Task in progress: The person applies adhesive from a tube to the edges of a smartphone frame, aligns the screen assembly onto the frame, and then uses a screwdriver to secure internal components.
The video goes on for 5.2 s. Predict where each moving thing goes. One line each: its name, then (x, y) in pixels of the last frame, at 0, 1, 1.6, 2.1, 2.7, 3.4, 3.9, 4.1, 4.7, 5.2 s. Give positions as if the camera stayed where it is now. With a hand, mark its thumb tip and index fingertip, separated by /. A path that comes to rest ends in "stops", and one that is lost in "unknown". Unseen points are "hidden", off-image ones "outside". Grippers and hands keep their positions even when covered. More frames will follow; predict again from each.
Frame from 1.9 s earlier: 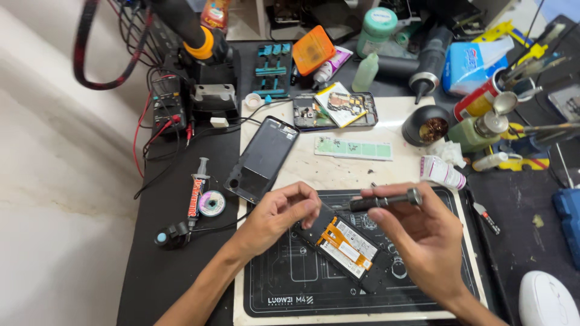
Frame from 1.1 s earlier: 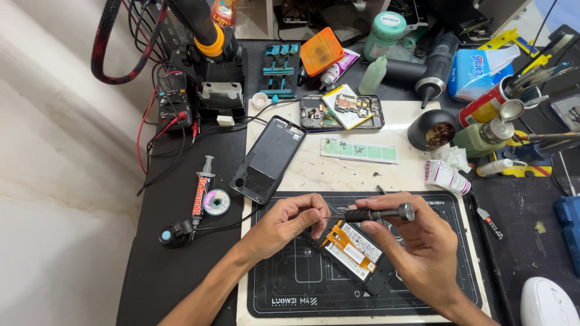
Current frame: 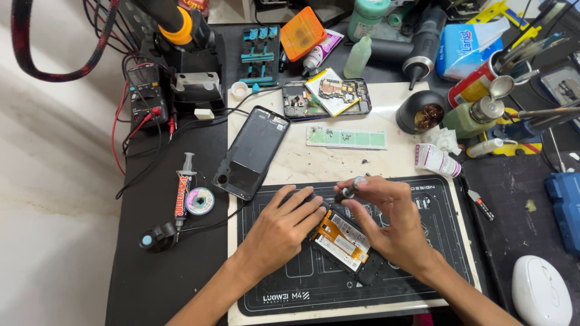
black precision screwdriver with silver cap: (347, 192) (344, 193) (343, 195) (334, 193) (339, 197) (332, 195) (352, 178) (369, 177) (379, 172) (379, 174)
left hand: (304, 222)/(320, 208) (309, 224)/(323, 210) (307, 225)/(321, 212) (304, 226)/(321, 213) (305, 224)/(323, 209) (304, 223)/(321, 214) (309, 220)/(323, 209) (316, 193)/(327, 173) (314, 135)/(321, 129) (324, 134)/(327, 127)
right hand: (349, 208)/(362, 184) (342, 203)/(355, 183) (339, 200)/(354, 189) (339, 215)/(348, 191) (332, 215)/(352, 185) (334, 212)/(345, 191) (347, 198)/(353, 162) (359, 195)/(362, 176) (370, 190)/(373, 169) (370, 191)/(374, 172)

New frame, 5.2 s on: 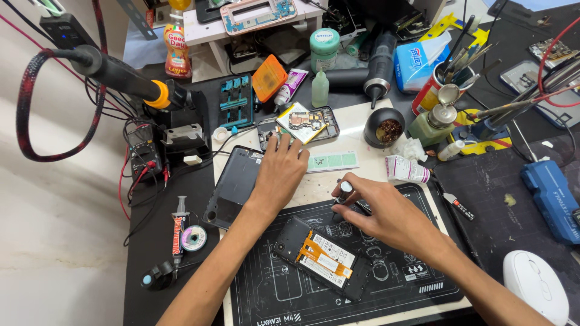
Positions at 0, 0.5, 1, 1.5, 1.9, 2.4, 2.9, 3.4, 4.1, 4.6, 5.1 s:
black precision screwdriver with silver cap: (343, 194) (344, 195) (334, 213) (338, 213) (335, 225) (329, 224) (291, 234) (296, 234) (291, 227) (290, 234) (288, 232)
left hand: (296, 162)/(298, 155) (296, 184)/(289, 185) (287, 223)/(293, 225) (290, 230)/(295, 233) (286, 238)/(290, 239) (287, 254)/(277, 231) (276, 285)/(278, 256) (277, 283)/(277, 256) (274, 281)/(279, 260) (275, 284)/(282, 258) (278, 284)/(284, 260)
right hand: (337, 211)/(340, 192) (336, 213)/(341, 195) (330, 226)/(329, 204) (336, 227)/(337, 208) (333, 238)/(332, 216) (329, 239)/(328, 207) (297, 248)/(296, 228) (293, 248)/(303, 220) (300, 232)/(302, 220) (304, 242)/(302, 233) (297, 242)/(297, 229)

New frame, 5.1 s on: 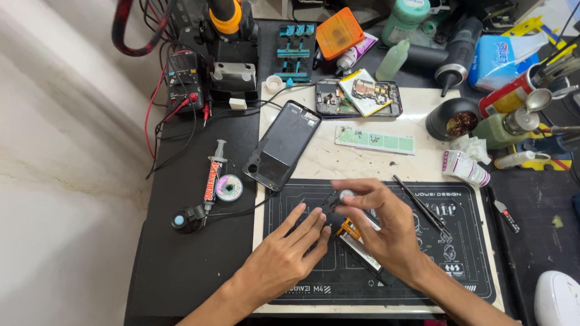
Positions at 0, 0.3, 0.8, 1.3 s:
black precision screwdriver with silver cap: (339, 201) (338, 202) (343, 205) (412, 182)
left hand: (314, 250)/(324, 228) (314, 253)/(324, 230) (313, 250)/(322, 230) (343, 145)/(347, 137)
right hand: (345, 212)/(353, 200) (345, 215)/(351, 204) (346, 215)/(353, 204) (420, 187)/(432, 175)

